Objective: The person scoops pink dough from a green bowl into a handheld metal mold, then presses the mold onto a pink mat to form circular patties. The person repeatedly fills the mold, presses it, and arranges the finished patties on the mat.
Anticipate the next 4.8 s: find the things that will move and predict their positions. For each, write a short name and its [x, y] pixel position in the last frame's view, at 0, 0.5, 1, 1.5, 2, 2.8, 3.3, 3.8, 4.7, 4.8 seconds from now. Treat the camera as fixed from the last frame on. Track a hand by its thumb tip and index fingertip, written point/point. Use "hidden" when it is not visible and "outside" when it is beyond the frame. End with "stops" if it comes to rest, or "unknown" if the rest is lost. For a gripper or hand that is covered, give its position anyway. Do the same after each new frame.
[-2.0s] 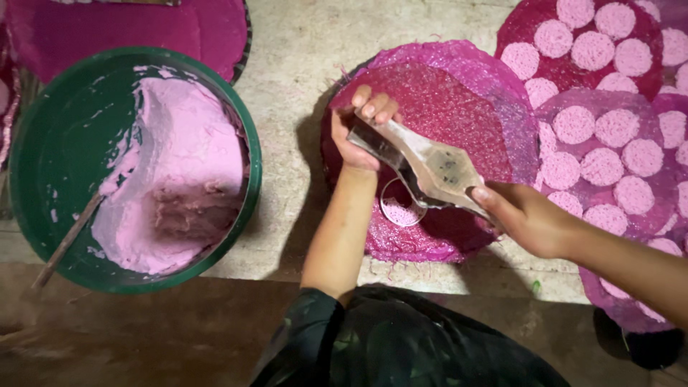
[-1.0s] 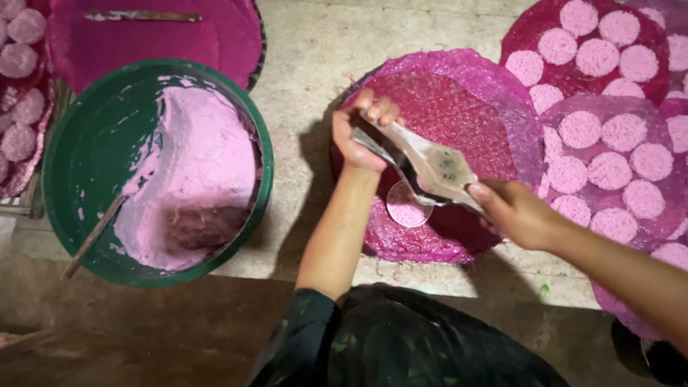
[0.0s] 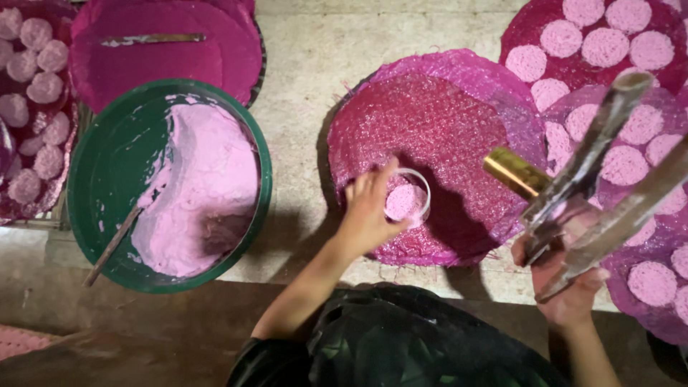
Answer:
metal dough press: [586, 204] [560, 185] [402, 156] [392, 157] [376, 151] [381, 142] [499, 151] [607, 187] [417, 341] [344, 336]
white ring mold: [405, 196] [381, 170] [373, 177] [373, 177] [373, 177] [373, 177] [379, 176] [394, 119] [404, 119] [404, 119]
left hand: [412, 224]/[392, 157] [390, 181]/[361, 130] [294, 96]/[319, 109] [302, 107]/[320, 123] [284, 93]/[305, 112] [296, 87]/[314, 101] [375, 206]/[381, 138] [400, 155]/[399, 64] [381, 326]/[395, 311] [331, 307]/[349, 292]
right hand: [603, 276]/[550, 228] [573, 261]/[522, 221] [441, 159]/[455, 192] [427, 158]/[448, 183] [410, 161]/[421, 173] [422, 148]/[428, 162] [529, 211]/[485, 197] [599, 259]/[547, 236] outside/[505, 367] [458, 385]/[473, 357]

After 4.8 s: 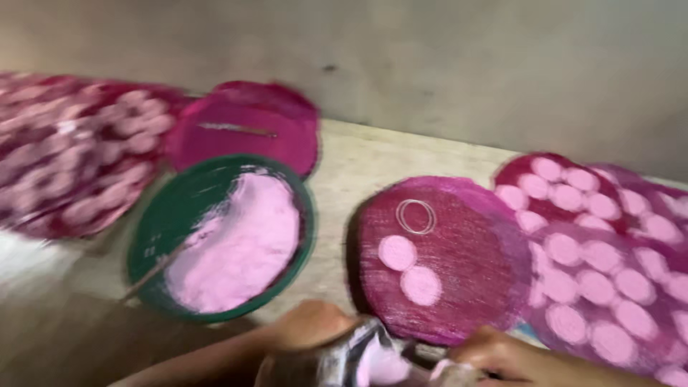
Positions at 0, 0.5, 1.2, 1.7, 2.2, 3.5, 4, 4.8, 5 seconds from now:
metal dough press: [365, 362] [152, 250] [86, 235] [108, 235] [114, 225] [112, 199] [127, 198] [149, 236] [129, 235]
wooden-handled dough spatula: [159, 267] [159, 267] [203, 214] [186, 252] [198, 223] [175, 216] [191, 212] [188, 231] [165, 229]
left hand: [351, 344]/[365, 337] [146, 287]/[165, 283] [106, 260]/[100, 254] [132, 251]/[108, 235] [133, 229]/[116, 212] [130, 203]/[121, 200] [153, 214]/[131, 187] [166, 252]/[166, 235] [144, 241]/[135, 217]
right hand: [473, 385]/[480, 384] [188, 188]/[168, 172] [223, 207]/[223, 207] [205, 255]/[188, 251] [208, 230]/[201, 223] [203, 243]/[179, 216] [201, 232]/[185, 209] [180, 251]/[169, 238] [182, 236]/[179, 226]

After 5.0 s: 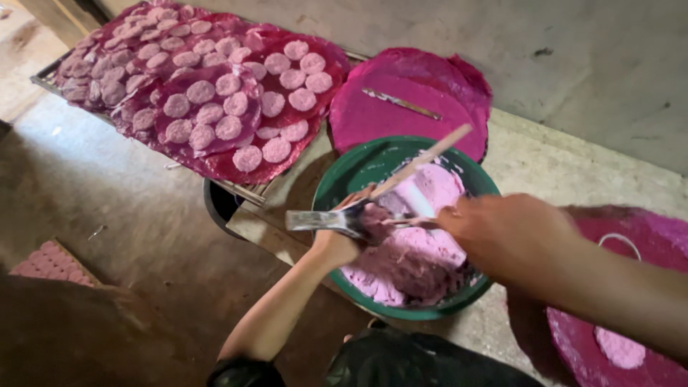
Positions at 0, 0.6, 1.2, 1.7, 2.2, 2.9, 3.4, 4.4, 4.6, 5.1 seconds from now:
metal dough press: [363, 213] [366, 212] [343, 184] [343, 175] [310, 152] [624, 352] outside outside outside outside
white ring mold: [619, 250] [619, 250] [619, 250] [619, 250] [619, 250] [619, 250] [619, 250] [619, 250] [627, 285] [649, 302]
wooden-handled dough spatula: [421, 223] [425, 223] [389, 230] [385, 221] [425, 228] [431, 228] stops
round tray with red and pink mesh mats: [623, 296] [623, 296] [623, 296] [623, 296] [623, 296] [623, 296] [623, 296] [687, 319] outside outside
left hand: [375, 222]/[374, 197] [375, 223]/[374, 208] [355, 200]/[341, 172] [357, 189]/[346, 166] [332, 185]/[333, 174] [591, 351]/[588, 329] outside [595, 303]/[568, 256] [618, 307]/[625, 291] [661, 313]/[665, 273]
right hand: [469, 243]/[455, 228] [460, 234]/[442, 220] [402, 245]/[387, 216] [408, 249]/[399, 222] [428, 248]/[412, 224] outside outside outside outside outside

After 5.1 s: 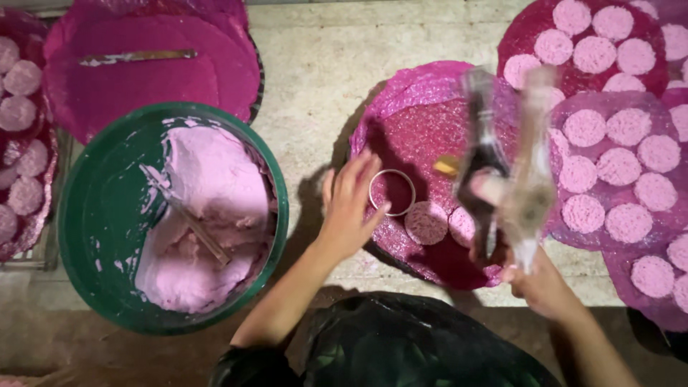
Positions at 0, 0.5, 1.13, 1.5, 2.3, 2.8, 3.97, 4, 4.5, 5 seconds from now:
metal dough press: [505, 188] [439, 186] [420, 175] [404, 162] [411, 164] [473, 170] [448, 165] [447, 166] [405, 134] [406, 119]
white ring mold: [391, 192] [386, 198] [386, 198] [386, 198] [386, 198] [393, 198] [407, 152] stops
left hand: [389, 206]/[384, 163] [344, 141]/[355, 114] [323, 131]/[343, 119] [310, 104]/[332, 102] [325, 105]/[344, 105] [391, 211]/[377, 151] [356, 98]/[413, 80] [351, 88]/[404, 79] [315, 82]/[334, 98] [321, 64]/[339, 81]
right hand: [501, 262]/[492, 228] [493, 188]/[469, 224] [455, 177]/[476, 220] [445, 176]/[457, 205] [447, 176]/[458, 208] [527, 218]/[476, 216] [495, 184]/[480, 217] [493, 177]/[479, 212] [441, 134]/[462, 172] [442, 127]/[454, 148]

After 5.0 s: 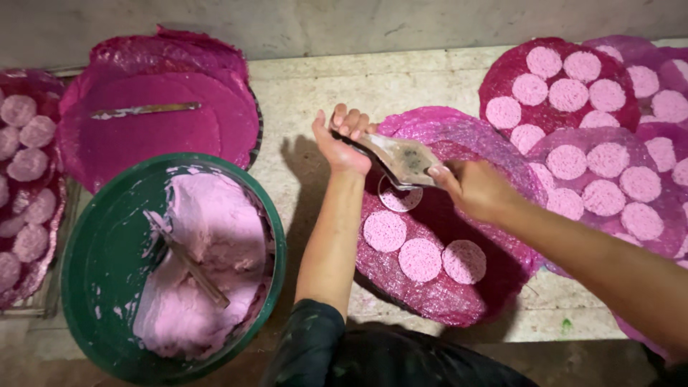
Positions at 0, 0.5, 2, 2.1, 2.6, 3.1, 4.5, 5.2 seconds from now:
metal dough press: [400, 161] [413, 160] [632, 240] [646, 247] [546, 379] outside [29, 305] [10, 313]
white ring mold: [400, 191] [400, 191] [440, 154] [442, 158] [432, 160] stops
wooden-handled dough spatula: [192, 264] [192, 264] [192, 264] [192, 264] [192, 264] [192, 264] [156, 215] [50, 284]
left hand: [321, 112]/[337, 127] [341, 117]/[352, 129] [450, 180]/[429, 125] [459, 184]/[440, 124] outside/[606, 377] [303, 377]/[310, 365] [63, 315]/[23, 305] [43, 309]/[7, 292]
right hand: [433, 169]/[446, 188] [448, 169]/[463, 193] [656, 301]/[594, 291] [665, 311]/[601, 301] outside/[644, 356] outside [185, 211]/[192, 210] [86, 268]/[97, 258]

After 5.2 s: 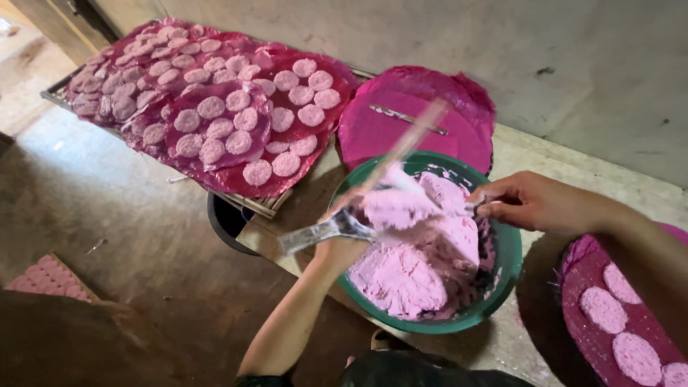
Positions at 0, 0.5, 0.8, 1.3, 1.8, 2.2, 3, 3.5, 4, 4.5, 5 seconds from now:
metal dough press: [353, 213] [363, 210] [383, 220] [382, 222] [381, 221] [358, 211] [375, 213] [369, 193] [362, 189] [364, 186] [366, 194]
wooden-handled dough spatula: [451, 210] [433, 223] [508, 203] [496, 229] [499, 246] [441, 227] [504, 227] [415, 211] [414, 231] [410, 233] [443, 221]
left hand: [373, 223]/[362, 197] [381, 225]/[379, 216] [394, 245]/[394, 228] [397, 241]/[394, 216] [397, 234]/[392, 193] [368, 220]/[369, 213] [390, 223]/[383, 186] [376, 189]/[364, 175] [378, 200]/[367, 170] [373, 204]/[374, 172] [369, 207]/[362, 163]
right hand: [478, 212]/[463, 208] [472, 243]/[450, 225] [466, 233]/[447, 220] [450, 250]/[440, 235] [442, 247]/[437, 234] [502, 251]/[481, 230] [431, 243]/[413, 218] [427, 233]/[414, 205] [423, 249]/[418, 221] [422, 255]/[416, 227] [479, 234]/[456, 228]

